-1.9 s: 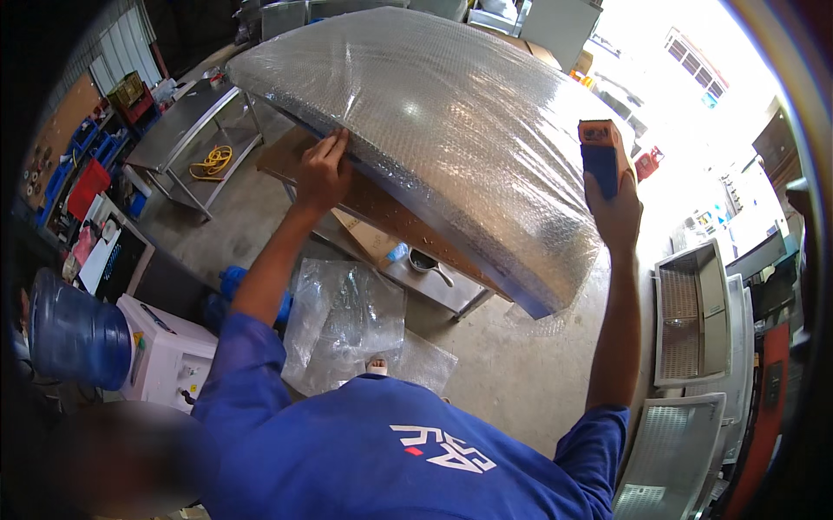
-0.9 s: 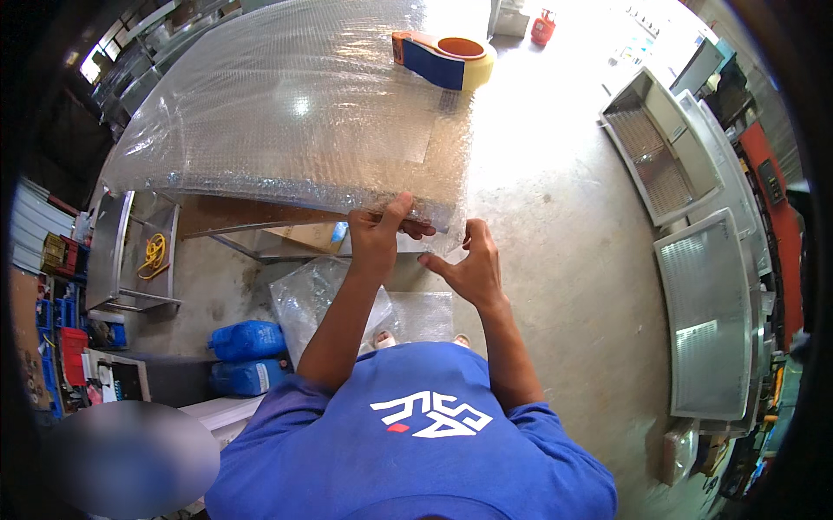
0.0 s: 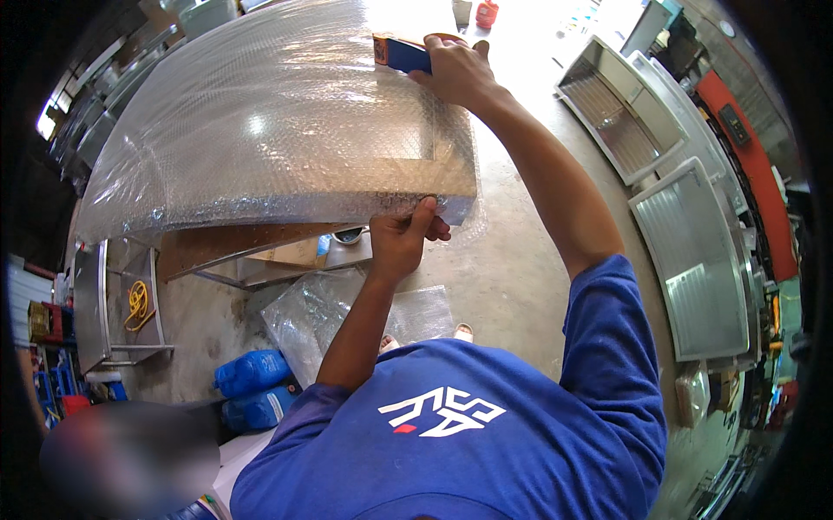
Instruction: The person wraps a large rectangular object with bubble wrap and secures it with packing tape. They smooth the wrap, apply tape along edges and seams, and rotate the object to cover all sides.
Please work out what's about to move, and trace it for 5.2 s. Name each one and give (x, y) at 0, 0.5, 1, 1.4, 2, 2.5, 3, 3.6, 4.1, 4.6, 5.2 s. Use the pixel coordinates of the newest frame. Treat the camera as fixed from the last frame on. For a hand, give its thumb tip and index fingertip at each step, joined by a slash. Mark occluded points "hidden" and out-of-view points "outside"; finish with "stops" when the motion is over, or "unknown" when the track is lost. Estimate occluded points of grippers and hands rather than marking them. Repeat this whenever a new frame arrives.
blue and orange packing tape dispenser: (419, 55) (525, 145) (493, 197) (488, 283) (473, 306) (451, 298) (421, 246) (418, 252) (417, 257) (490, 291) (527, 206)
left hand: (430, 200)/(439, 216) (452, 221)/(457, 227) (460, 237)/(463, 237) (449, 227)/(454, 235) (434, 233)/(450, 241) (390, 211)/(407, 216) (374, 209)/(393, 216) (345, 212)/(375, 198) (371, 206)/(397, 192) (269, 239)/(286, 210) (347, 173)/(359, 161)
right hand: (413, 73)/(434, 48) (570, 114)/(546, 147) (526, 164)/(504, 211) (506, 284)/(483, 319) (485, 324)/(465, 334) (449, 315)/(442, 302) (417, 240)/(415, 222) (382, 231)/(372, 217) (413, 232)/(402, 231) (502, 282)/(483, 290) (543, 207)/(518, 202)

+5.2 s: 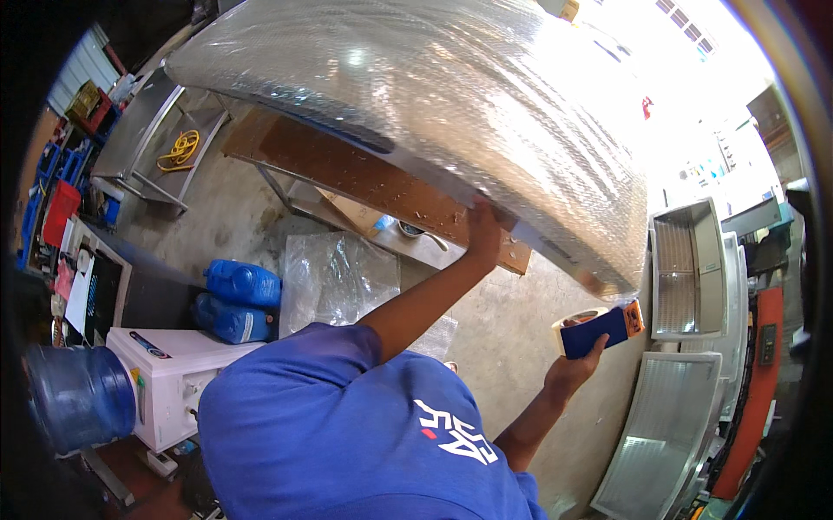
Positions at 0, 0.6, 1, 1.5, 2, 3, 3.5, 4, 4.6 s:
blue and orange packing tape dispenser: (596, 330) (606, 327) (559, 289) (506, 295) (528, 258) (503, 278) (503, 250) (484, 234) (451, 314)
left hand: (478, 194)/(491, 189) (552, 194)/(541, 191) (549, 218)/(556, 238) (519, 228)/(522, 223) (580, 146)/(628, 127) (518, 201)/(564, 184) (497, 245)/(521, 232) (533, 233)/(543, 216) (479, 239)/(476, 223)
right hand: (606, 339)/(590, 321) (614, 336)/(612, 323) (550, 308)/(566, 288) (494, 308)/(500, 300) (529, 257)/(522, 256) (500, 281)/(490, 282) (499, 251)/(492, 250) (500, 236)/(487, 239) (448, 306)/(447, 314)

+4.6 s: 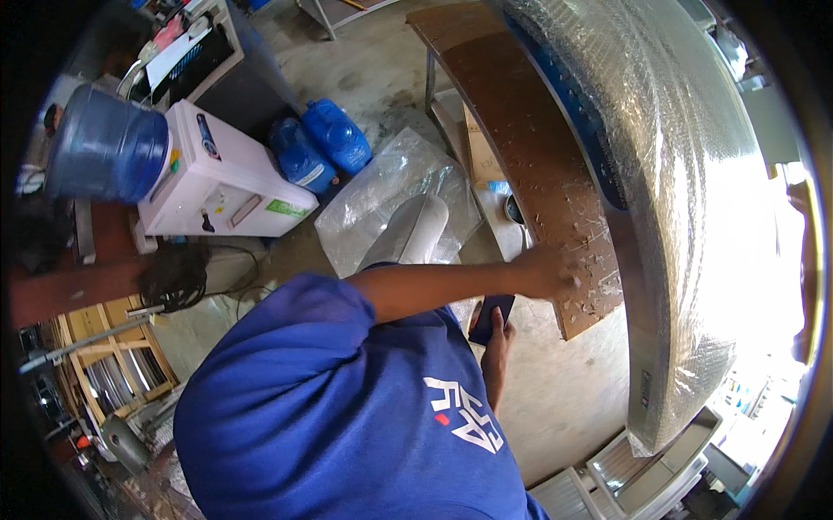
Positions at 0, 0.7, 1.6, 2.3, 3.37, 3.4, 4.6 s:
blue and orange packing tape dispenser: (491, 318) (450, 168) (514, 103) (497, 114) (507, 140) (509, 142) (482, 184)
left hand: (571, 292)/(579, 274) (504, 101)/(510, 104) (545, 66)/(624, 82) (532, 71)/(566, 76) (491, 95)/(516, 111) (493, 103)/(518, 120) (567, 111)/(568, 105)
right hand: (495, 311)/(487, 315) (425, 168)/(456, 169) (512, 99)/(499, 105) (488, 109)/(485, 119) (506, 136)/(507, 142) (505, 137)/(507, 142) (497, 183)/(479, 179)

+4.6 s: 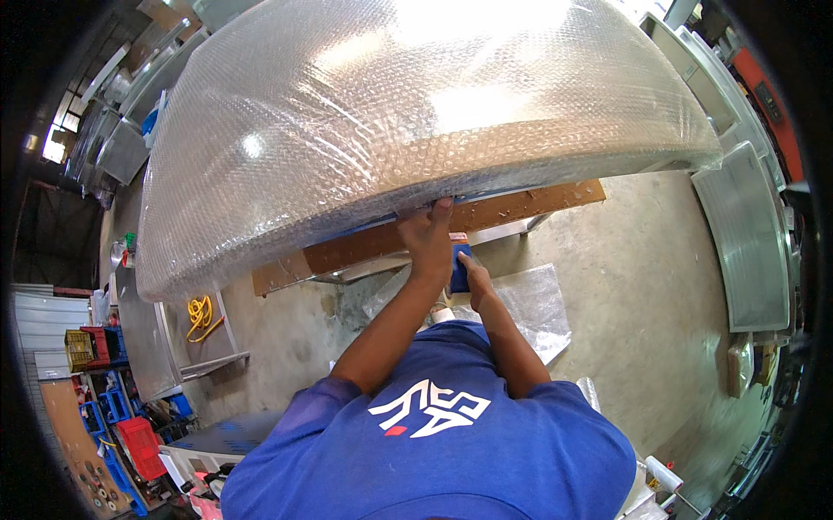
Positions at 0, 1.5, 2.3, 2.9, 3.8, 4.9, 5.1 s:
blue and orange packing tape dispenser: (458, 264) (458, 284) (384, 316) (258, 371) (304, 303) (348, 267) (328, 269)
left hand: (442, 194)/(420, 182) (425, 204)/(410, 202) (332, 306)/(346, 294) (188, 334)/(187, 331) (235, 170)/(241, 123) (337, 275)/(344, 253) (337, 263)/(339, 239)
right hand: (460, 250)/(452, 264) (460, 273)/(456, 287) (391, 327)/(395, 308) (258, 394)/(265, 363) (295, 310)/(312, 317) (333, 267)/(344, 261) (345, 245)/(336, 236)

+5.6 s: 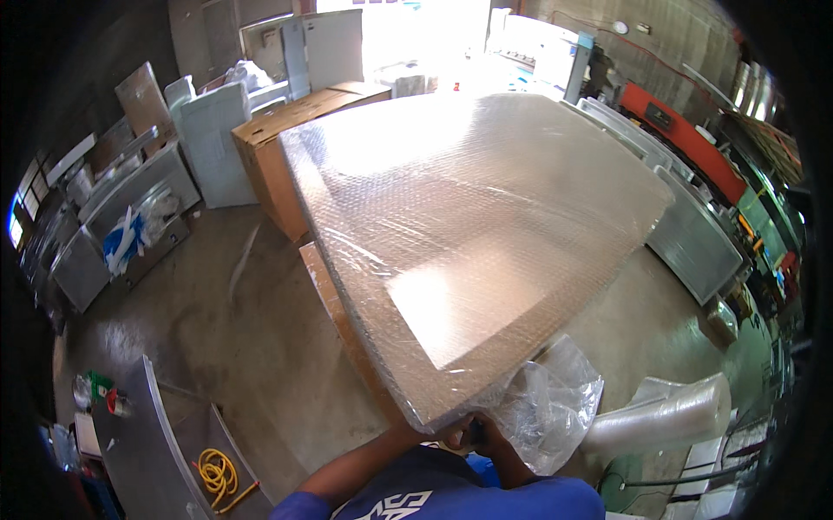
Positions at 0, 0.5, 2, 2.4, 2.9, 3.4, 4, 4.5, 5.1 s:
blue and orange packing tape dispenser: (434, 391) (381, 409) (315, 180) (354, 170) (401, 134) (428, 118) (434, 131) (430, 163) (430, 177)
left hand: (472, 419)/(471, 396) (286, 343)/(286, 327) (314, 125)/(323, 134) (352, 127)/(358, 139) (409, 101)/(418, 114) (430, 85)/(443, 97) (481, 52)/(480, 60) (456, 133)/(453, 145) (440, 166)/(438, 165)
right hand: (473, 412)/(461, 419) (385, 411)/(385, 421) (311, 176)/(318, 183) (348, 165)/(352, 175) (394, 129)/(400, 137) (426, 114)/(428, 123) (433, 124)/(436, 137) (431, 156)/(431, 169) (435, 170)/(431, 186)

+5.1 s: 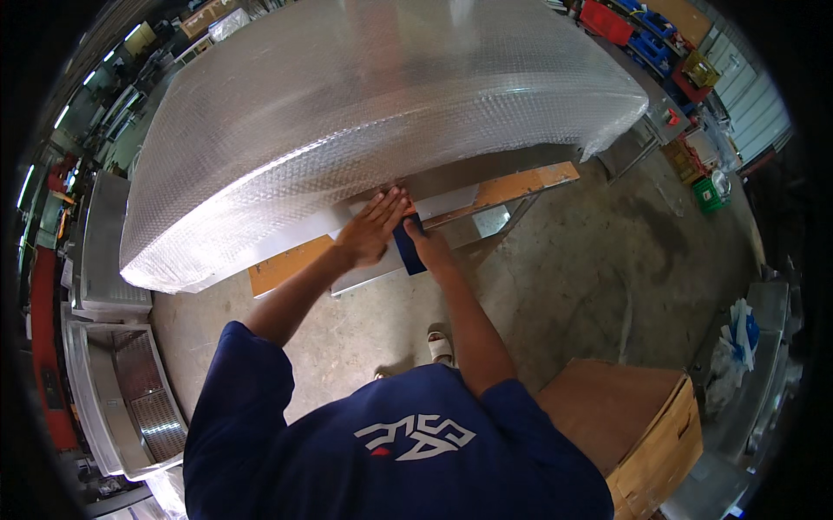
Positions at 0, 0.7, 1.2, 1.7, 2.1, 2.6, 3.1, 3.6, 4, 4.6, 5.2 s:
blue and orange packing tape dispenser: (410, 240) (406, 284) (410, 314) (209, 250) (240, 260) (279, 290) (287, 285) (304, 308) (389, 335) (527, 167) (558, 148)
left hand: (389, 242)/(403, 200) (377, 239)/(397, 202) (358, 318)/(352, 285) (317, 365)/(310, 347) (262, 341)/(261, 326) (242, 274)/(243, 249) (251, 266)/(256, 239) (270, 257)/(268, 230) (287, 265)/(279, 237) (290, 273)/(255, 251) (375, 363)/(363, 356)
right hand: (404, 222)/(410, 235) (406, 263)/(396, 280) (413, 303)/(402, 313) (194, 242)/(214, 256) (228, 255)/(245, 266) (267, 273)/(277, 277) (273, 277)/(290, 271) (300, 281)/(298, 288) (394, 316)/(386, 323) (546, 149)/(526, 161) (566, 125)/(549, 156)

